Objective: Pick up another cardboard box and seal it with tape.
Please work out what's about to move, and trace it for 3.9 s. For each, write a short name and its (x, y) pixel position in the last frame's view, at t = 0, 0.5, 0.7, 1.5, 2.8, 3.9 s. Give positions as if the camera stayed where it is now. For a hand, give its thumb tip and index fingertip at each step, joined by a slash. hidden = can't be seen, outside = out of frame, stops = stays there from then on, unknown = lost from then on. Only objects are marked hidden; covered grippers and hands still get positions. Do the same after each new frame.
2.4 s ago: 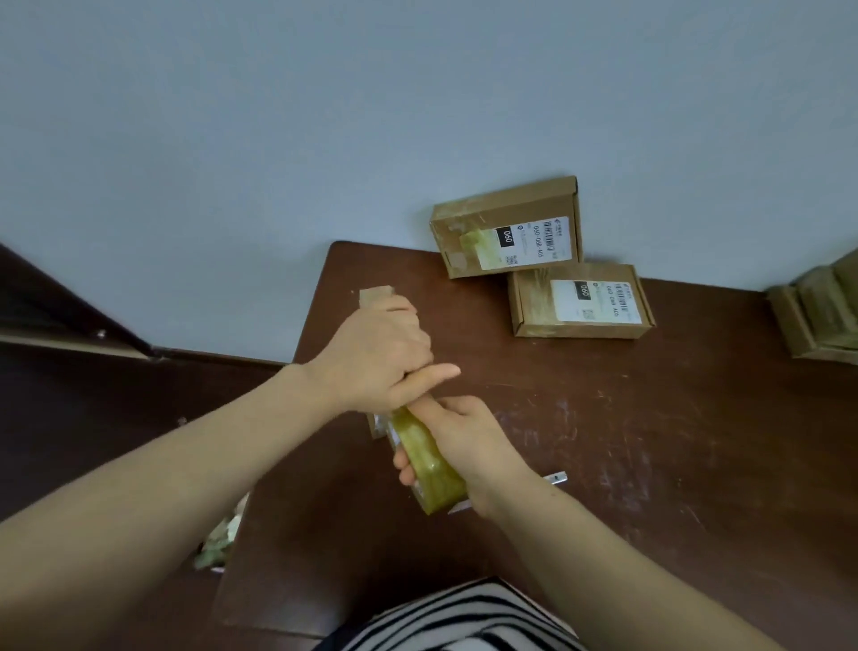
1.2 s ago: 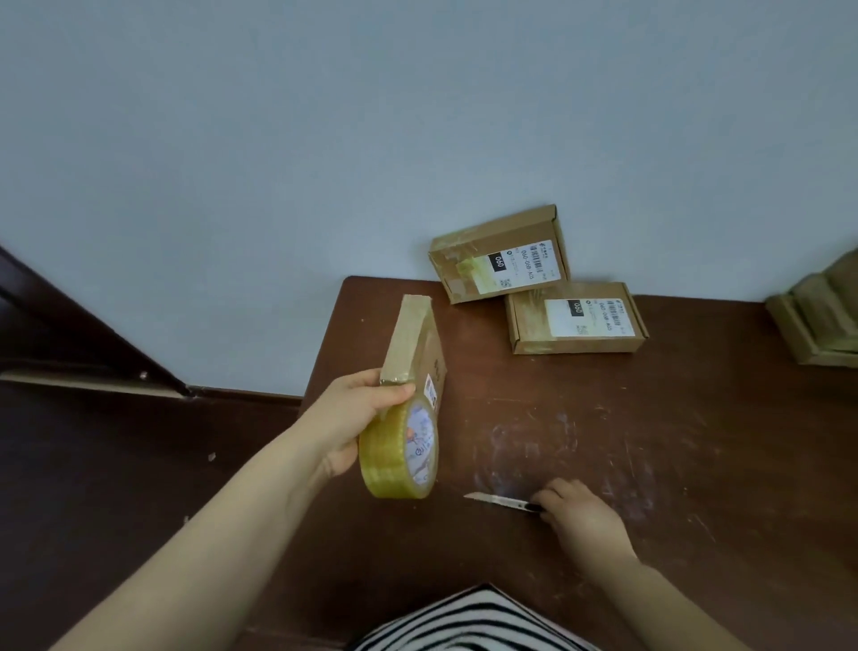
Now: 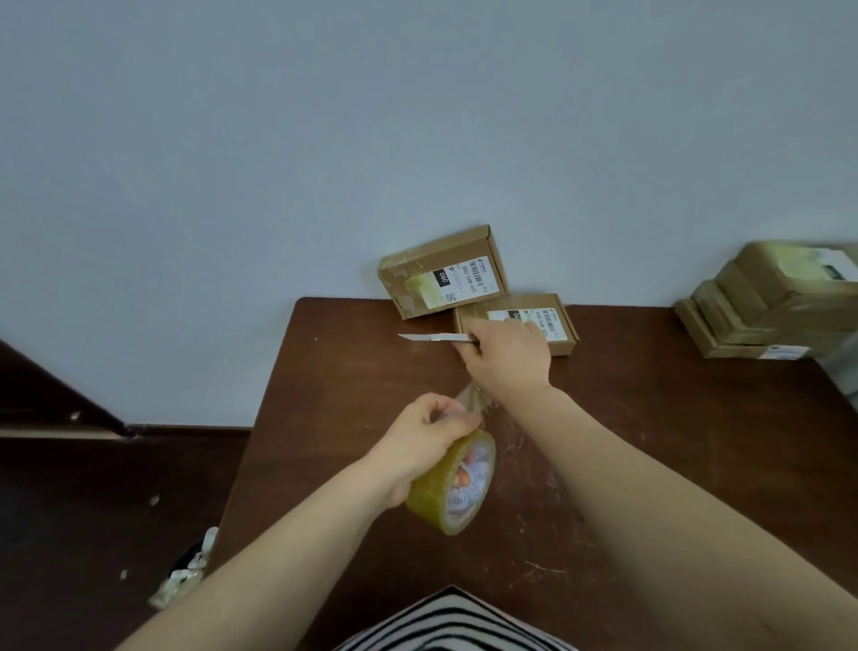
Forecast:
flat taped cardboard box with printed symbols: (485, 383) (494, 365) (505, 368) (511, 376) (491, 384) (494, 380)
roll of yellowish clear packing tape: (452, 482) (447, 463) (451, 464) (478, 466) (456, 485) (452, 482)
silver utility knife: (456, 337) (505, 338) (514, 389) (505, 346) (492, 343) (545, 470)
left hand: (476, 417)/(465, 418) (463, 409)/(472, 408) (470, 409)/(473, 411) (482, 401)/(496, 430) (473, 435)/(499, 403) (475, 441)/(500, 402)
right hand: (457, 331)/(479, 352) (510, 354)/(514, 374) (525, 384)/(545, 409) (517, 349)/(523, 367) (504, 355)/(492, 382) (555, 473)/(560, 481)

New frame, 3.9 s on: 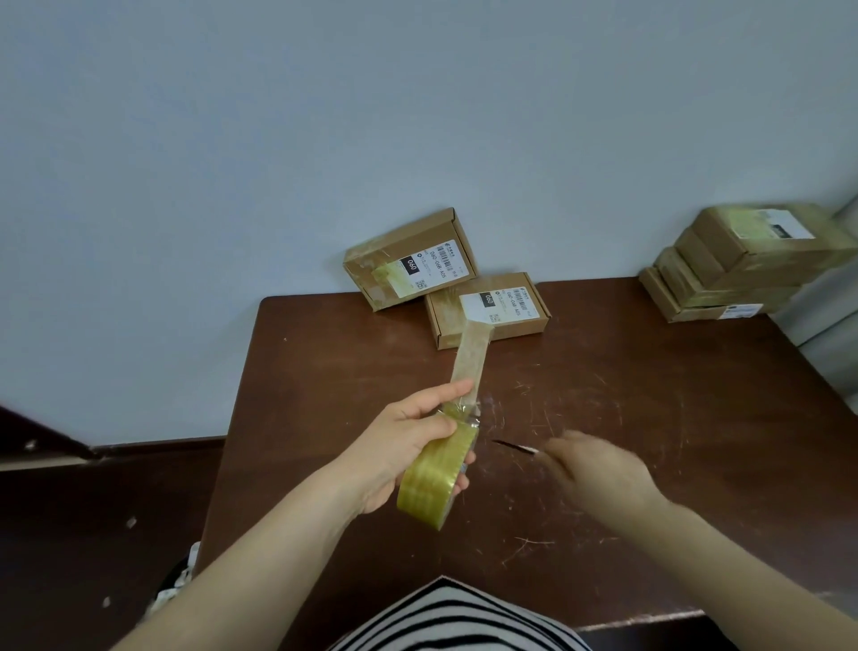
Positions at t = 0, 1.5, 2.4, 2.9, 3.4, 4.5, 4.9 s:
flat taped cardboard box with printed symbols: (471, 366) (368, 409) (368, 409) (368, 409) (368, 409) (368, 409) (375, 407)
roll of yellowish clear packing tape: (437, 472) (422, 491) (431, 468) (440, 477) (440, 482) (485, 430) (555, 406)
silver utility knife: (528, 450) (572, 467) stops
left hand: (457, 429)/(478, 388) (445, 473)/(401, 390) (444, 454)/(429, 412) (424, 423)/(430, 430) (420, 424)/(431, 434) (483, 390)/(491, 390) (391, 410)/(389, 384)
right hand: (539, 451)/(544, 458) (444, 457)/(442, 455) (437, 439)/(432, 443) (435, 415)/(427, 404) (431, 433)/(421, 411) (481, 448)/(478, 420) (548, 425)/(542, 415)

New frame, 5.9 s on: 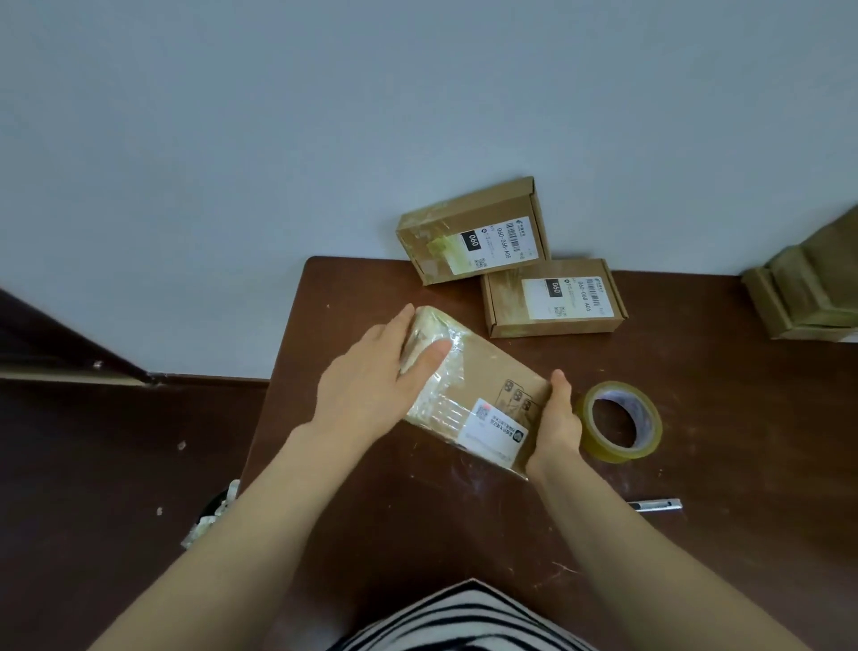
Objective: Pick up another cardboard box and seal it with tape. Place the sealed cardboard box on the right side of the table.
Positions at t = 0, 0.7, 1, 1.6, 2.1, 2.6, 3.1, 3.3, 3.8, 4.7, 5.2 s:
flat taped cardboard box with printed symbols: (472, 391) (468, 389) (455, 388) (537, 389) (603, 360) (759, 360) (812, 302) (838, 260) (785, 234) outside outside
left hand: (443, 341)/(410, 289) (414, 305)/(447, 286) (367, 307)/(406, 299) (459, 348)/(474, 350) (600, 368)/(597, 331) (746, 369)/(804, 345) outside outside outside (832, 311)/(795, 266) (527, 357)/(503, 319)
right hand: (550, 372)/(525, 399) (535, 390)/(485, 423) (539, 398)/(501, 421) (667, 399)/(620, 405) (779, 371)/(758, 362) outside outside outside outside outside (632, 326)/(618, 310)

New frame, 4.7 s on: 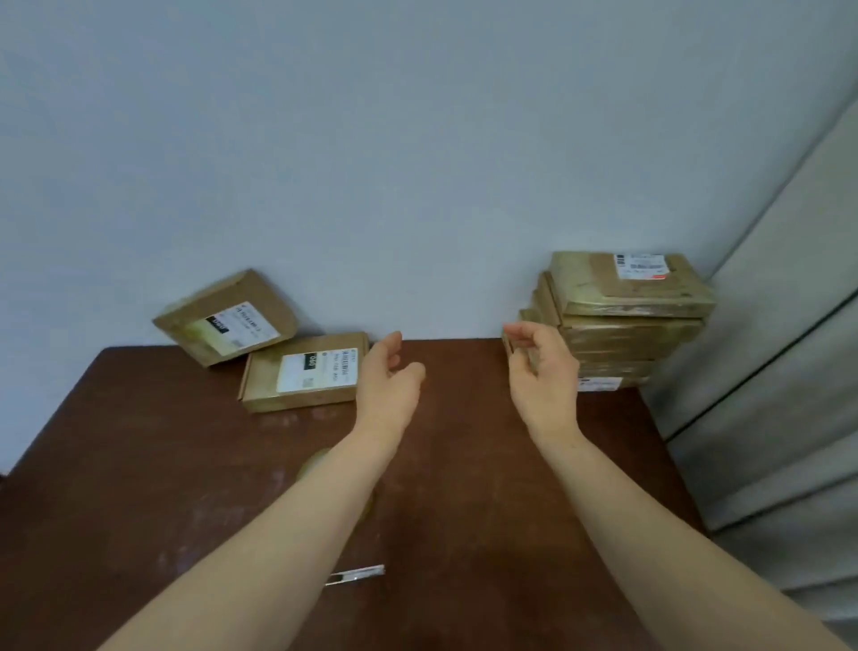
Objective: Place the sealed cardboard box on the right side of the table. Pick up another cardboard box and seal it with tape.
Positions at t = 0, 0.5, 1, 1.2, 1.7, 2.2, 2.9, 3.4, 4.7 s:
cardboard box with black and white label: (227, 318) (227, 318) (227, 318) (230, 321) (135, 373) (84, 462) (119, 505) (97, 520) (88, 532)
left hand: (415, 370)/(399, 334) (136, 439)/(133, 404) (90, 427)/(91, 396) (72, 421)/(78, 392) outside/(17, 377) outside outside outside (70, 540)/(84, 504)
right hand: (521, 355)/(504, 328) (272, 398)/(249, 385) (240, 333)/(288, 297) (251, 327)/(294, 289) (150, 405)/(179, 367) (111, 510)/(128, 467) (160, 502)/(209, 463) (120, 545)/(169, 474) (76, 517)/(90, 512)

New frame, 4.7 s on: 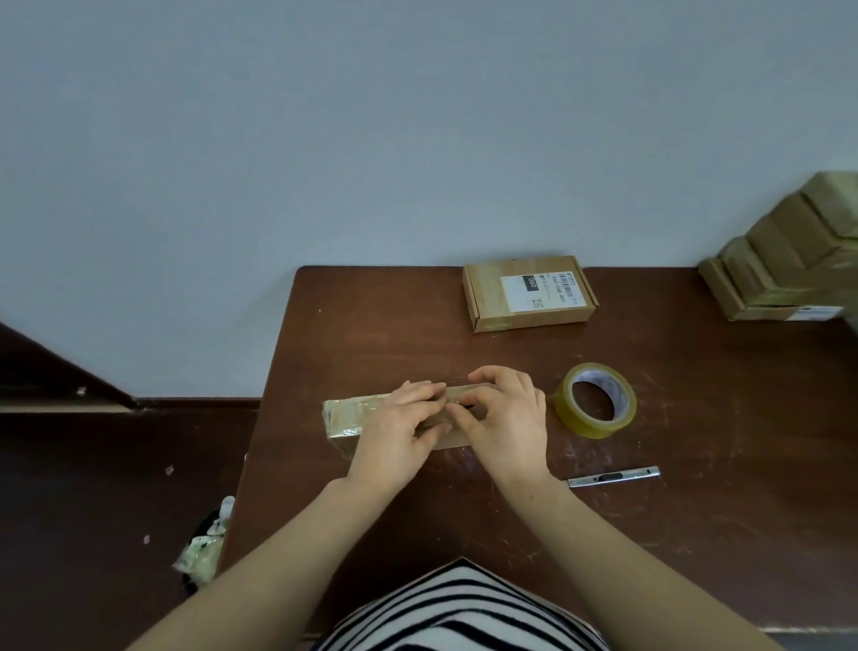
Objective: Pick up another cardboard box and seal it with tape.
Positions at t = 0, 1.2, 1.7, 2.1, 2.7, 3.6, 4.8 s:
roll of yellowish clear packing tape: (594, 400) (594, 400) (594, 400) (594, 400) (594, 400) (594, 400) (586, 359)
cardboard box with black and white label: (432, 420) (418, 416) (416, 415) (415, 413) (416, 414) (463, 417) (458, 423)
left hand: (444, 424)/(444, 393) (461, 437)/(465, 398) (453, 446)/(475, 403) (447, 452)/(468, 407) (465, 416)/(483, 375) (484, 425)/(501, 375) (502, 381)/(504, 326)
right hand: (450, 403)/(456, 401) (471, 396)/(484, 371) (495, 377)/(480, 372) (496, 377)/(481, 373) (495, 379)/(482, 378) (539, 383)/(527, 376) (585, 378)/(583, 358)

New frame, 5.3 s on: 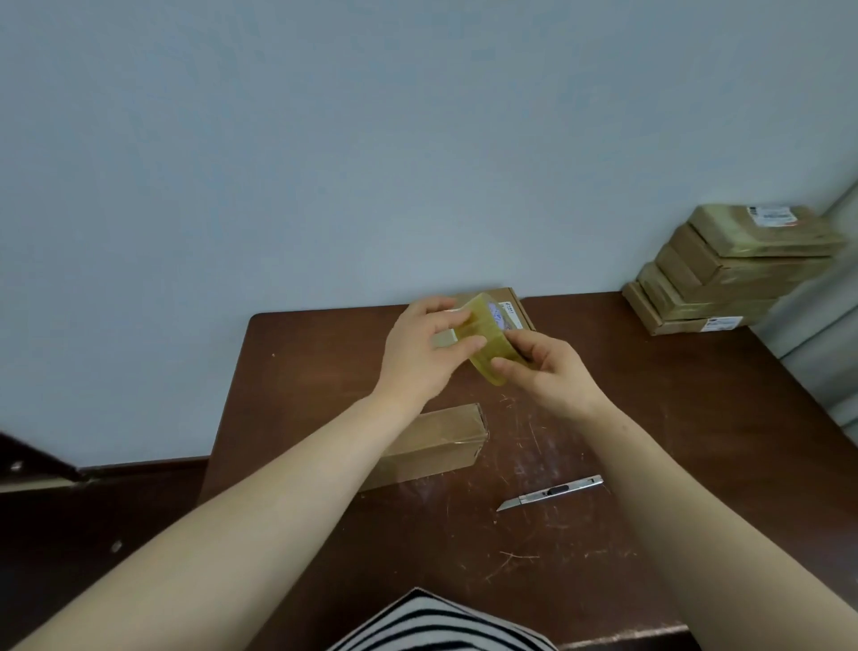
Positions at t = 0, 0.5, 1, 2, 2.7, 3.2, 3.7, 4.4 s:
roll of yellowish clear packing tape: (488, 338) (460, 347) (472, 383) (524, 406) (518, 408) (515, 410) (514, 415) (534, 423)
left hand: (480, 333)/(468, 306) (418, 303)/(421, 313) (334, 353)/(338, 374) (301, 446)/(309, 464) (297, 451)/(304, 443) (321, 446)/(312, 445) (436, 415)/(408, 376) (446, 419)/(417, 381)
right hand: (493, 362)/(482, 342) (465, 336)/(469, 360) (456, 346)/(479, 370) (461, 391)/(502, 392) (459, 389)/(493, 391) (465, 391)/(494, 392) (460, 390)/(492, 392) (478, 400)/(521, 412)

